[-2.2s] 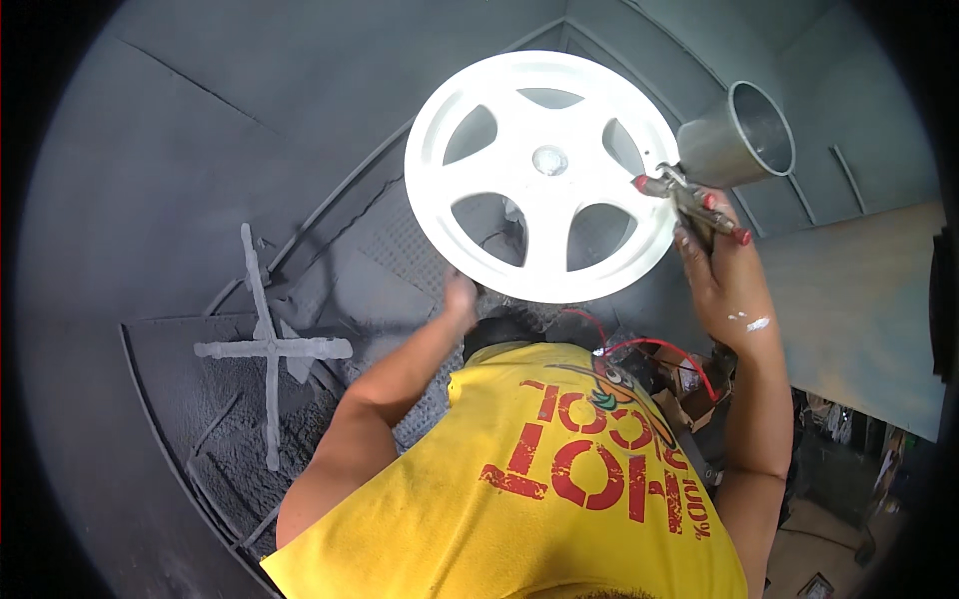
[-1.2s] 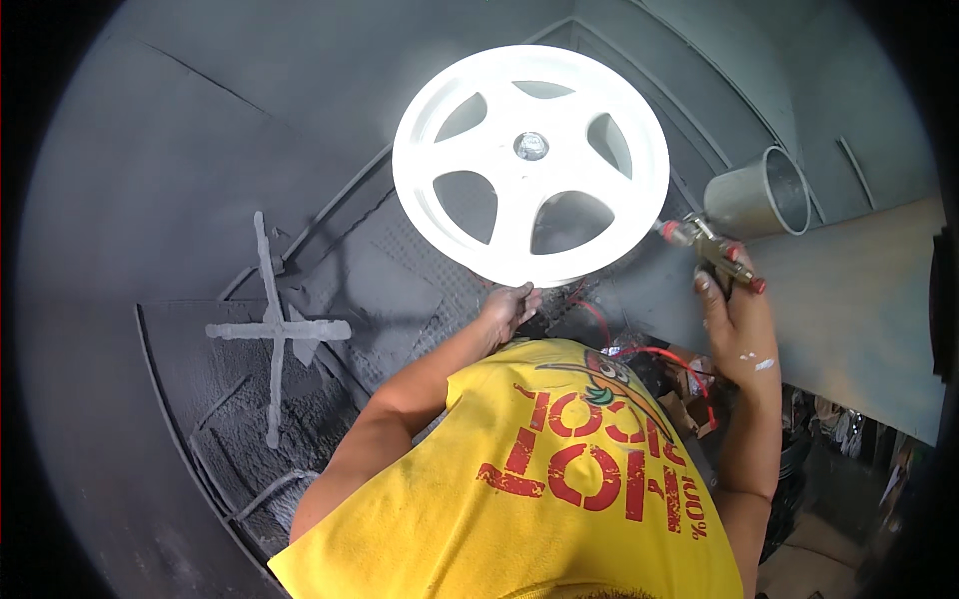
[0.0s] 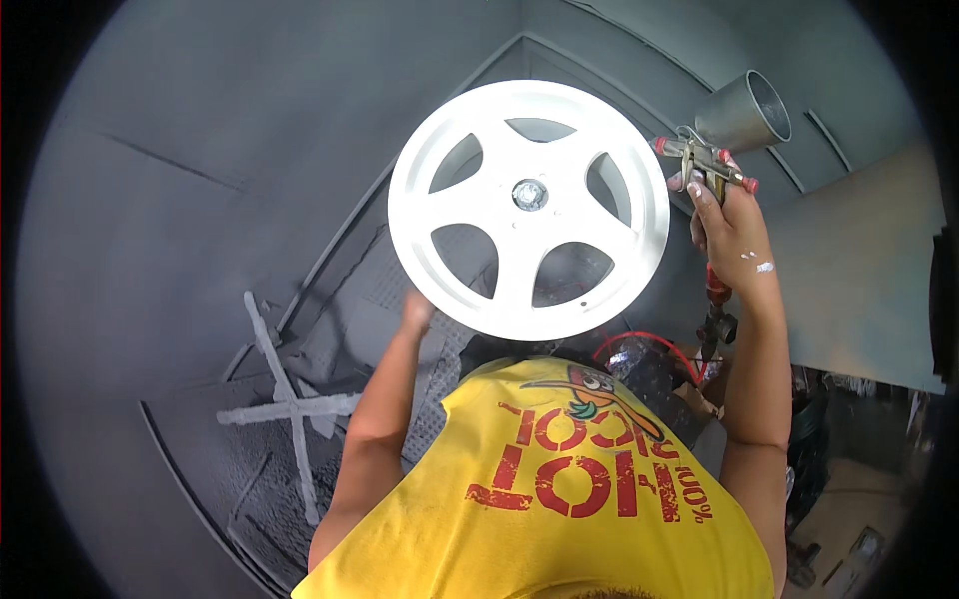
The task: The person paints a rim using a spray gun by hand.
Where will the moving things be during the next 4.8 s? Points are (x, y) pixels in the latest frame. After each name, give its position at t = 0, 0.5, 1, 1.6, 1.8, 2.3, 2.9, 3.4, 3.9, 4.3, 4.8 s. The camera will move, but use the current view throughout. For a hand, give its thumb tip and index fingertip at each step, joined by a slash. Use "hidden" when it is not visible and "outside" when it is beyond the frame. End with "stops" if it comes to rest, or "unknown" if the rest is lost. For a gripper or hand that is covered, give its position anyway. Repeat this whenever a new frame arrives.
metal spray gun with paint cup: (710, 154) (714, 154) (684, 127) (606, 98) (592, 102) (549, 97) (589, 101) (557, 92) (555, 92) (554, 90) (564, 93)
left hand: (433, 281)/(437, 278) (449, 296)/(454, 293) (492, 331)/(496, 329) (474, 321)/(483, 325) (450, 304)/(462, 302) (441, 296)/(453, 289) (452, 303)/(463, 299) (454, 310)/(462, 306) (489, 329)/(491, 322) stops
right hand: (697, 185)/(678, 188) (701, 178)/(689, 189) (672, 159)/(664, 168) (601, 130)/(619, 139) (588, 135)/(607, 145) (552, 129)/(572, 135) (584, 131)/(601, 139) (556, 123)/(581, 135) (555, 122)/(580, 136) (556, 121)/(575, 129) (565, 122)/(580, 125)

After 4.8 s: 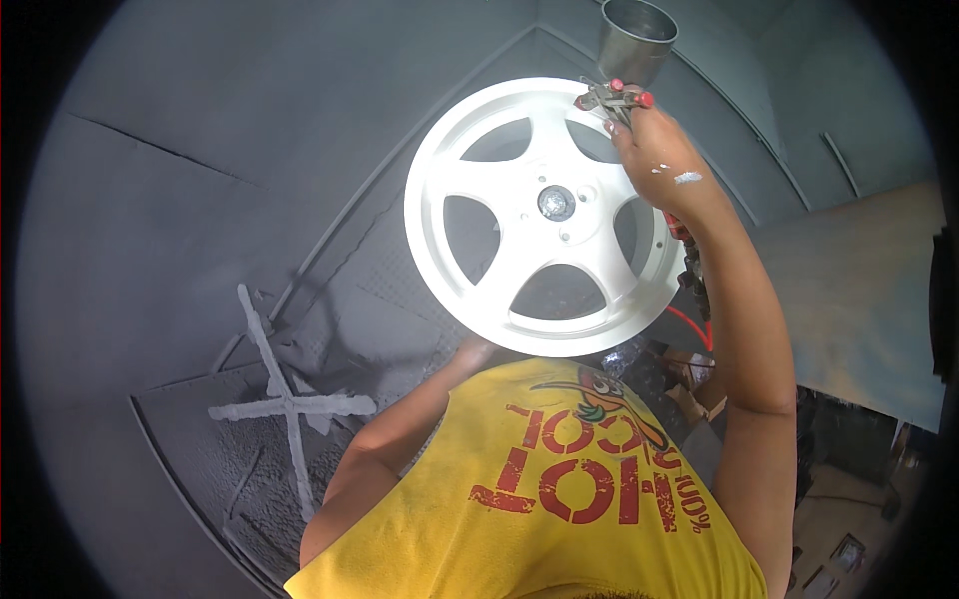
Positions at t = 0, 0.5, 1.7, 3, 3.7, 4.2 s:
white five-spoke wheel rim: (554, 207) (548, 209) (548, 205) (529, 194) (541, 196) (562, 187)
metal spray gun with paint cup: (619, 94) (715, 156) (747, 197) (760, 288) (742, 337) (721, 355)
left hand: (499, 325)/(501, 319) (512, 332)/(515, 327) (449, 245)/(458, 241) (504, 333)/(509, 333) (569, 371)/(570, 376) (574, 382)/(572, 377)
right hand: (619, 126)/(631, 130) (708, 182)/(706, 169) (739, 227)/(746, 207) (753, 320)/(757, 297) (739, 364)/(736, 341) (719, 388)/(712, 357)

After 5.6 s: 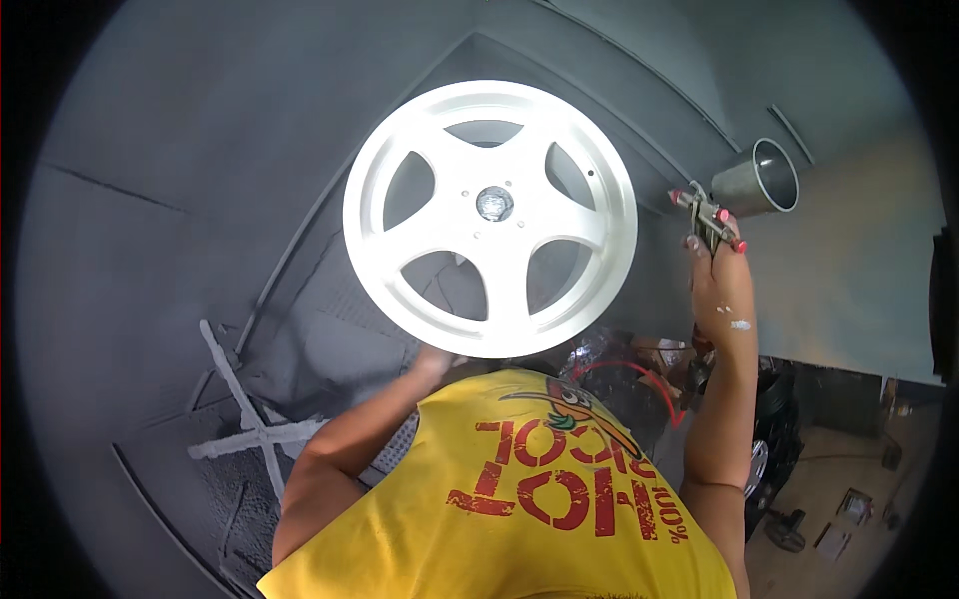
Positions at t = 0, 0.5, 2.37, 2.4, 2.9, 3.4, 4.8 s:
white five-spoke wheel rim: (493, 207) (487, 210) (436, 201) (437, 201) (456, 210) (471, 210) (490, 205)
metal spray gun with paint cup: (715, 213) (709, 217) (678, 351) (679, 350) (708, 336) (685, 331) (603, 386)
left hand: (459, 329)/(467, 333) (335, 211)/(342, 204) (373, 240)/(395, 237) (374, 241)/(396, 238) (363, 277)/(384, 273) (406, 342)/(407, 338) (426, 337)/(430, 330)
right hand: (697, 241)/(700, 215) (693, 245)/(696, 227) (667, 375)/(668, 350) (668, 373)/(669, 349) (687, 354)/(691, 336) (671, 348)/(667, 333) (610, 421)/(594, 397)

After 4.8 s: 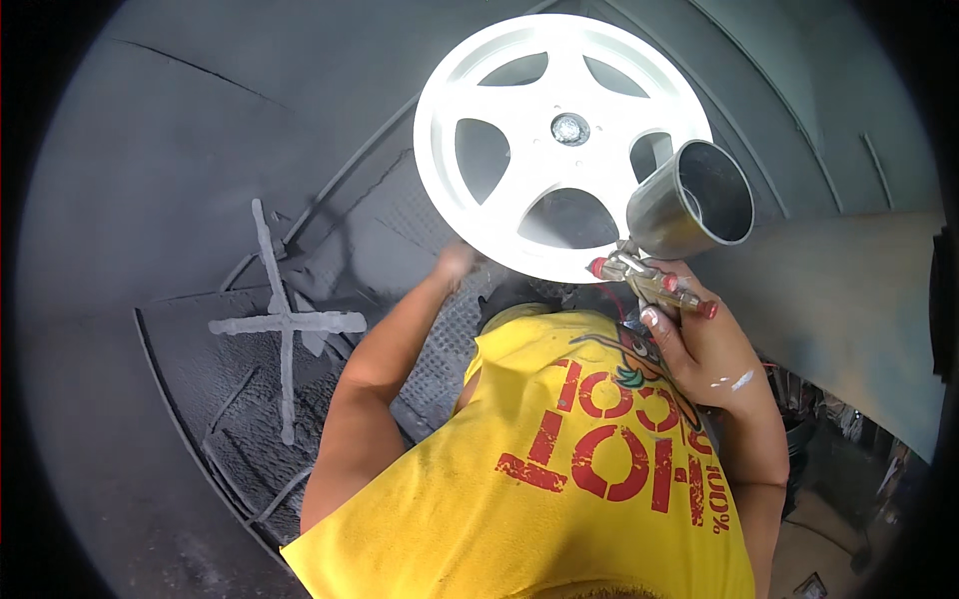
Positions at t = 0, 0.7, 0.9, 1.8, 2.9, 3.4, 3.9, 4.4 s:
metal spray gun with paint cup: (655, 268) (665, 215) (640, 265) (639, 267) (687, 210) (640, 256) (638, 244) (733, 178)
left hand: (479, 243)/(484, 241) (501, 253)/(510, 249) (523, 270)/(530, 265) (524, 270)/(529, 266) (520, 292)/(528, 279) (486, 230)/(495, 225) (523, 272)/(532, 269) (505, 250)/(517, 249)
right hand: (656, 310)/(643, 282) (661, 266)/(659, 218) (637, 309)/(628, 270) (636, 308)/(633, 265) (673, 245)/(678, 206) (638, 290)/(632, 253) (633, 281)/(624, 242) (720, 205)/(725, 182)

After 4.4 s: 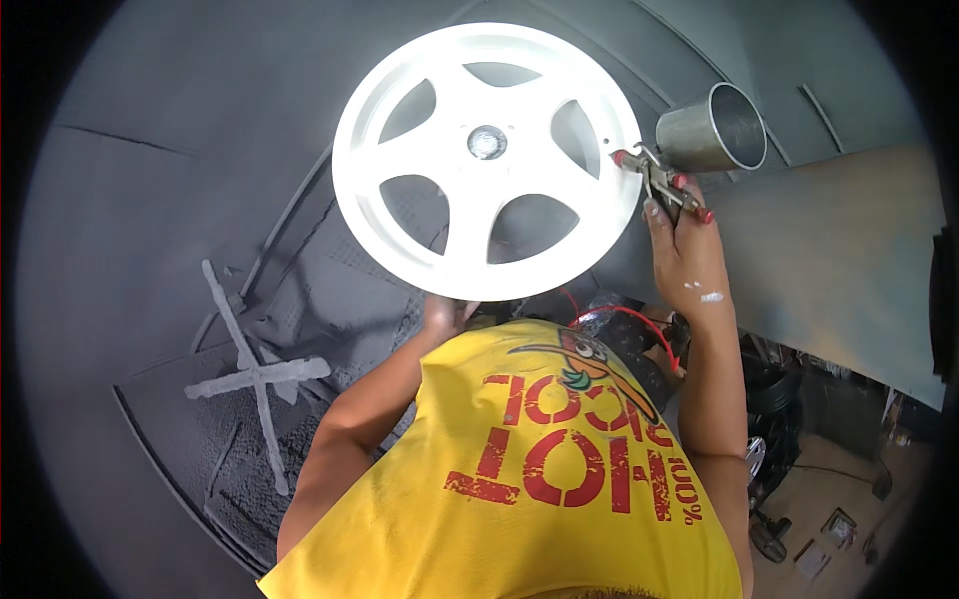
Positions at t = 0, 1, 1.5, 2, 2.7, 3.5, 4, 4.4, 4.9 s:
white five-spoke wheel rim: (487, 147) (485, 149) (485, 146) (484, 146) (484, 147) (488, 145) (479, 144) (468, 138) (475, 143)
metal spray gun with paint cup: (667, 175) (690, 166) (687, 173) (672, 192) (676, 208) (709, 225) (670, 304) (706, 309) (683, 312)
left hand: (451, 273)/(463, 270) (440, 275)/(458, 275) (367, 229)/(382, 222) (451, 282)/(465, 284) (411, 260)/(420, 252) (336, 185)/(352, 178) (416, 245)/(444, 246) (335, 180)/(354, 176) (364, 188)/(378, 187)
right hand: (655, 206)/(659, 180) (679, 192)/(683, 172) (674, 201)/(681, 179) (659, 225)/(662, 200) (661, 235)/(664, 215) (690, 263)/(690, 236) (659, 342)/(657, 308) (691, 339)/(686, 314) (670, 334)/(671, 312)

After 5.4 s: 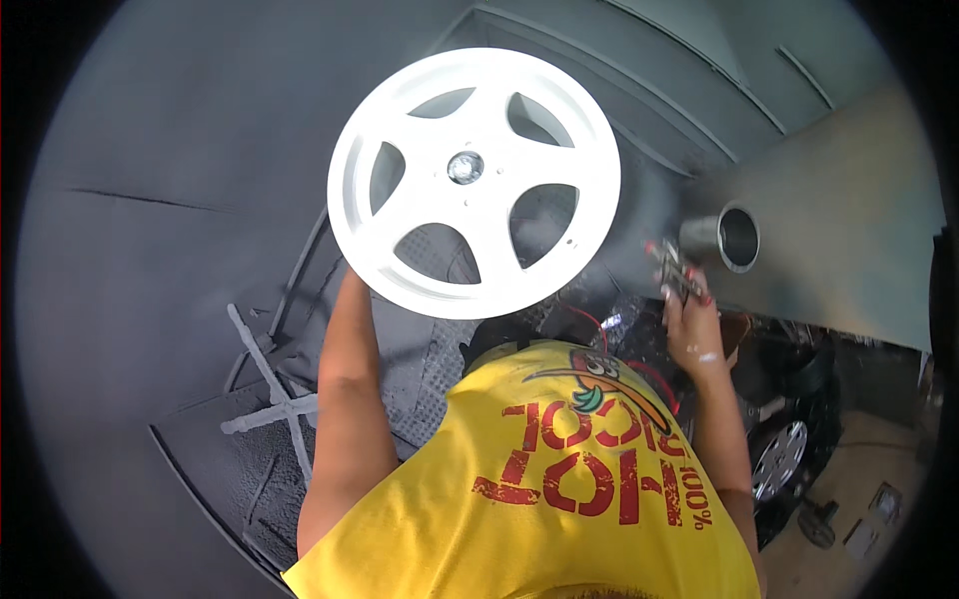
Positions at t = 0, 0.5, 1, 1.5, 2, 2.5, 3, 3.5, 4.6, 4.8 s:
white five-spoke wheel rim: (466, 171) (463, 169) (463, 163) (459, 163) (469, 160) (465, 161) (472, 164) (477, 163) (511, 166) (510, 168)
metal spray gun with paint cup: (682, 265) (702, 240) (689, 259) (671, 283) (657, 297) (651, 305) (661, 301) (668, 307) (503, 19) (441, 30)
left hand: (357, 216)/(369, 212) (416, 285)/(420, 276) (538, 350)/(543, 347) (475, 385)/(471, 377) (487, 374)/(480, 365) (475, 362)/(472, 360) (508, 316)/(511, 298) (524, 305)/(528, 294) (413, 282)/(415, 284) (385, 239)/(386, 238)
right hand: (670, 293)/(670, 274) (694, 269)/(696, 245) (685, 289)/(679, 258) (667, 314)/(661, 284) (655, 326)/(648, 296) (647, 336)/(638, 311) (651, 322)/(642, 311) (648, 326)/(645, 314) (501, 51)/(532, 64) (440, 72)/(477, 87)

